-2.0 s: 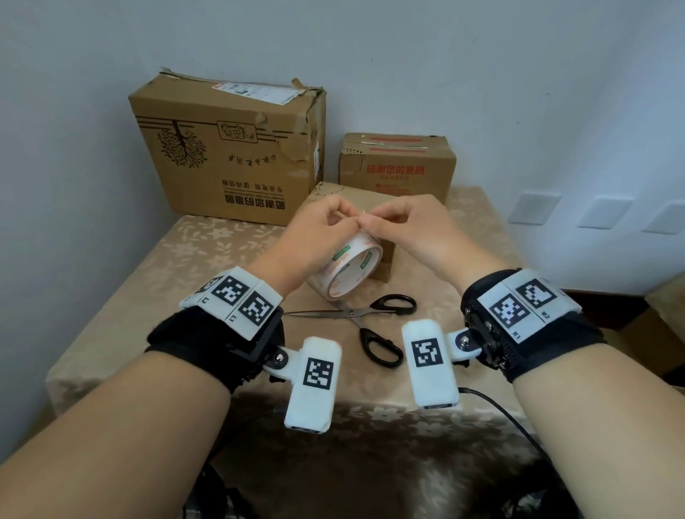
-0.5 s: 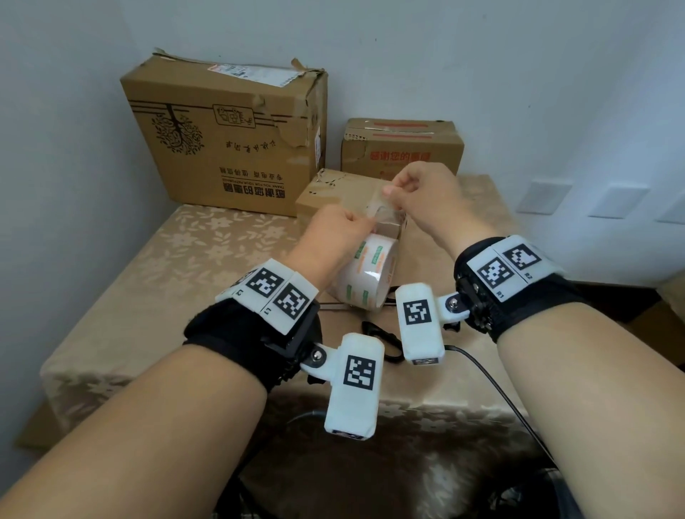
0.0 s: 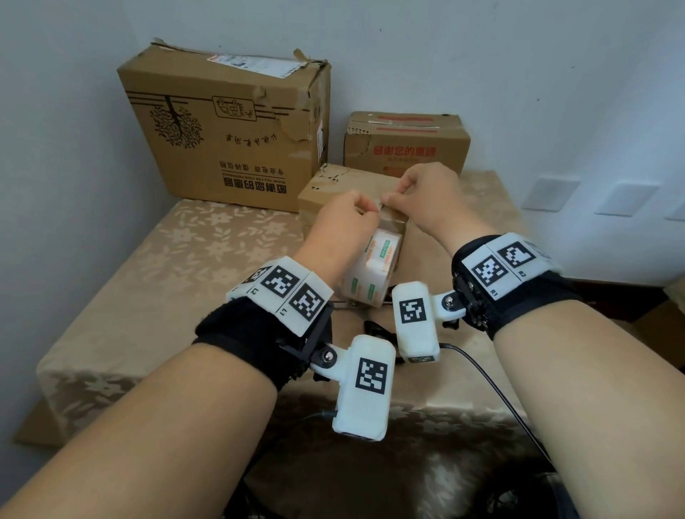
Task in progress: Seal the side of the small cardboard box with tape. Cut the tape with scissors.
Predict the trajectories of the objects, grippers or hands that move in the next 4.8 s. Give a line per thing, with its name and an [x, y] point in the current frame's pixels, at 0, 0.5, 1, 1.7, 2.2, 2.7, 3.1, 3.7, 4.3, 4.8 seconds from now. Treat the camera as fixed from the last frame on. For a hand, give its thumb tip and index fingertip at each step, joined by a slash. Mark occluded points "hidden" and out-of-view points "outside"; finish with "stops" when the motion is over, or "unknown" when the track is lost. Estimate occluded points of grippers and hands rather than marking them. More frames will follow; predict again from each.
roll of clear tape: [371, 265] [352, 268] [349, 265] [346, 255] [334, 245] [332, 248] [327, 246] [319, 239] [300, 234] [295, 231]
black-handled scissors: [362, 307] [362, 307] [362, 307] [358, 307] [406, 300] [414, 288] [408, 285] [402, 286] [375, 276] [357, 273]
small plain cardboard box: [351, 203] [372, 210] [369, 210] [376, 210] [376, 210] [376, 210] [376, 210] [372, 209] [365, 210] [362, 211]
left hand: [376, 209]/[381, 209] [364, 210]/[359, 224] [368, 216]/[357, 239] [371, 242]/[353, 204] [347, 236]/[354, 203] [343, 237]/[349, 207] [340, 233]/[347, 204] [335, 229]/[335, 202] [316, 227]/[321, 203] [313, 230]/[316, 203]
right hand: [382, 194]/[395, 192] [380, 215]/[375, 198] [366, 216]/[371, 199] [371, 331]/[381, 298] [428, 313]/[411, 299] [417, 295]/[436, 317] [411, 291]/[436, 315] [400, 315]/[420, 324] [376, 285]/[398, 312] [344, 284]/[365, 309]

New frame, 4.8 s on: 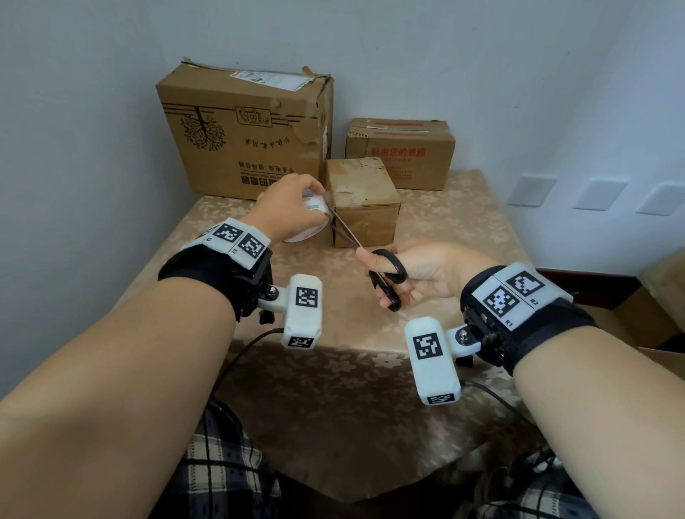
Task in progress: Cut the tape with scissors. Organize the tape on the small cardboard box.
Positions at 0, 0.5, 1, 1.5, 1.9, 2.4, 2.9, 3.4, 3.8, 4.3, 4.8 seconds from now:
roll of clear tape: [307, 217] [333, 232] [355, 235] [357, 237] [355, 239] [349, 234] [303, 214] [295, 219] [289, 222] stops
black-handled scissors: [360, 248] [391, 245] [406, 247] [401, 240] [392, 242] [392, 238] [366, 262] [359, 271] stops
small plain cardboard box: [363, 200] [368, 195] [386, 199] [386, 199] [391, 201] [389, 201] [386, 204] [378, 201] [384, 209] stops
left hand: [323, 216]/[325, 195] [342, 199]/[355, 202] [360, 201]/[375, 202] [364, 205]/[378, 203] [364, 207]/[351, 196] [356, 206]/[354, 201] [305, 204]/[309, 194] [344, 191]/[342, 185] [392, 203]/[398, 197] [385, 204]/[390, 192] [351, 202]/[352, 189]
right hand: [350, 254]/[367, 278] [393, 253]/[410, 272] [405, 250]/[421, 279] [395, 241]/[414, 270] [379, 235]/[391, 256] [379, 241]/[396, 254] [367, 292]/[376, 274] [350, 206]/[375, 180] [402, 219]/[393, 194] [408, 213]/[408, 193] [403, 217]/[398, 202]

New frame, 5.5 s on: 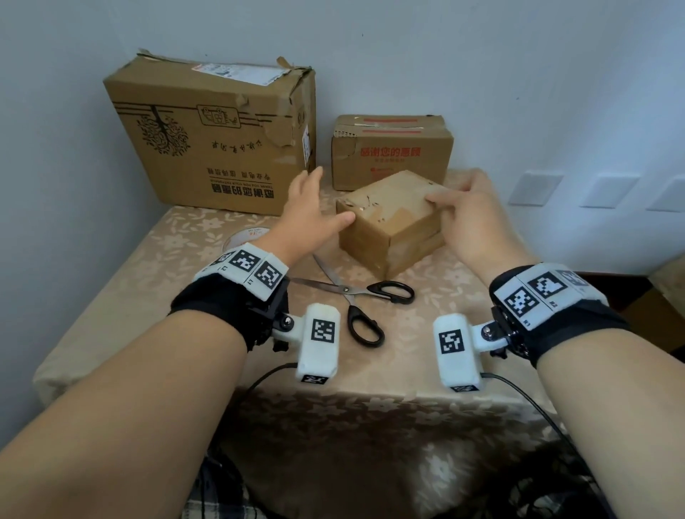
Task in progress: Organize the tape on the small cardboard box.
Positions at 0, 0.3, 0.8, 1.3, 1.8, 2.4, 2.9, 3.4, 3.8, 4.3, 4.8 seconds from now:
small plain cardboard box: [392, 222] [397, 212] [371, 215] [364, 223] [363, 220] [360, 223] stops
left hand: [352, 212]/[320, 169] [359, 218]/[359, 206] [369, 229]/[359, 199] [394, 228]/[369, 202] [389, 222]/[380, 196] [365, 208]/[346, 191] [367, 206]/[352, 189] [383, 219]/[385, 200] [384, 216]/[386, 201] [380, 214]/[387, 201] [383, 216]/[393, 193]
right hand: [437, 199]/[431, 187] [380, 236]/[406, 192] [399, 208]/[388, 202] [399, 206]/[406, 214] [392, 198]/[399, 194] [387, 200]/[389, 207] [402, 193]/[399, 189] [396, 208]/[401, 219] [401, 201]/[389, 208] [395, 209]/[398, 219] [391, 198]/[388, 206]

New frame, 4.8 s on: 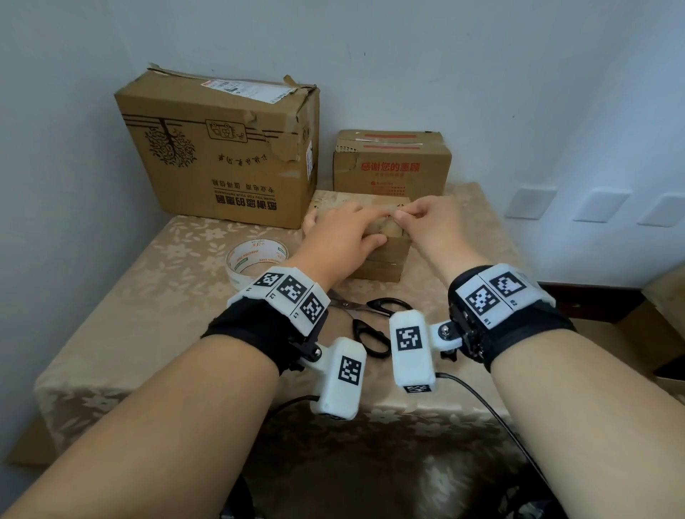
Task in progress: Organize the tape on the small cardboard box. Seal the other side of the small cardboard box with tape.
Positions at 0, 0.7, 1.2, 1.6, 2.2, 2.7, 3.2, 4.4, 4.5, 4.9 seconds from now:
roll of clear tape: [258, 264] [258, 264] [272, 207] [340, 183] [344, 194] [353, 190] [353, 200] [373, 208] [373, 210] [378, 212]
left hand: [384, 229]/[394, 206] [307, 222]/[288, 217] [284, 200]/[283, 193] [351, 187]/[352, 198] [367, 207]/[352, 216] [371, 186]/[377, 185] [358, 161]/[360, 152] [364, 183]/[366, 183] [366, 186]/[366, 188] [371, 188]/[365, 181]
right hand: [392, 211]/[389, 219] [410, 188]/[402, 186] [378, 229]/[381, 200] [359, 176]/[349, 150] [377, 176]/[365, 168] [385, 177]/[371, 182] [361, 180]/[354, 181] [388, 173]/[378, 184] [386, 176]/[377, 187] [388, 178]/[378, 190]

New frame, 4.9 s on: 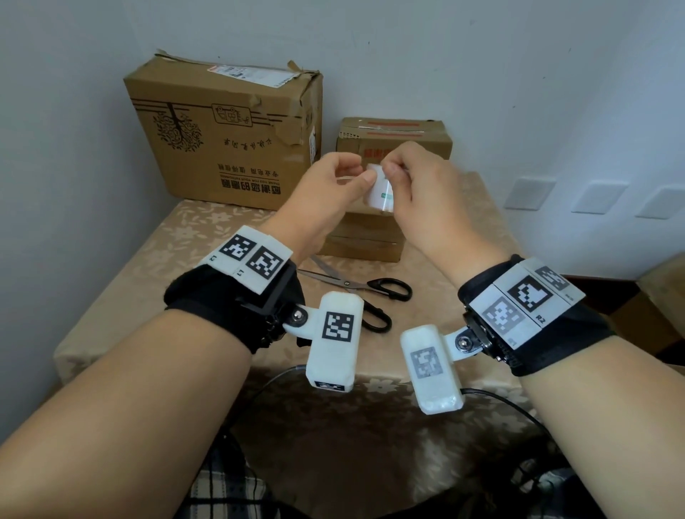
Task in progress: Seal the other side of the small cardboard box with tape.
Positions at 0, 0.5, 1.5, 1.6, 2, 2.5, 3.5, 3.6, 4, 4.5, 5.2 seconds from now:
roll of clear tape: [380, 189] [380, 189] [392, 182] [393, 183] [383, 218] [382, 219] [379, 221] [379, 222] [375, 227] [387, 163] [392, 166]
left hand: [373, 171]/[368, 166] [356, 173]/[363, 177] [373, 156]/[362, 142] [389, 163]/[380, 142] [379, 167]/[383, 215] [382, 167]/[389, 206] [379, 167]/[394, 198] [380, 169]/[396, 199] [374, 177]/[393, 199] [345, 149]/[357, 132] [351, 164]/[355, 166]
right hand: [390, 161]/[380, 173] [389, 166]/[381, 179] [402, 140]/[391, 154] [420, 129]/[407, 139] [403, 153]/[385, 171] [419, 137]/[407, 159] [428, 133]/[415, 147] [428, 131]/[415, 146] [427, 140]/[415, 153] [380, 163]/[375, 163] [366, 183]/[372, 179]

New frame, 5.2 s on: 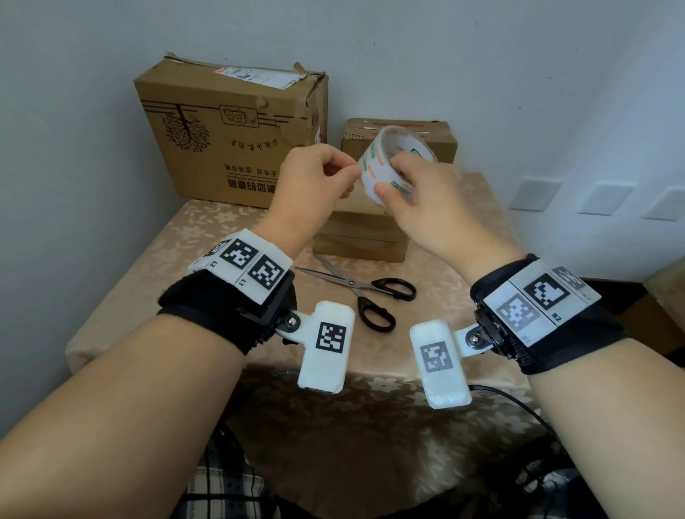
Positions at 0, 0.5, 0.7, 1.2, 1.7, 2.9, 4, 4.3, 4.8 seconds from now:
roll of clear tape: [397, 167] [392, 180] [399, 186] [395, 186] [401, 196] [401, 191] [399, 205] [397, 206] [424, 206]
left hand: [356, 165]/[360, 167] [355, 179]/[350, 188] [359, 184]/[359, 188] [356, 185]/[358, 189] [362, 179]/[364, 184] [359, 168]/[366, 175] [375, 173]/[382, 186] [373, 189]/[374, 196] [376, 173]/[381, 180]
right hand: [371, 184]/[377, 179] [374, 188]/[380, 191] [379, 187]/[378, 184] [375, 200]/[379, 202] [387, 186]/[399, 195] [375, 180]/[388, 166] [373, 201]/[375, 179] [368, 199]/[364, 178] [384, 189]/[399, 185]

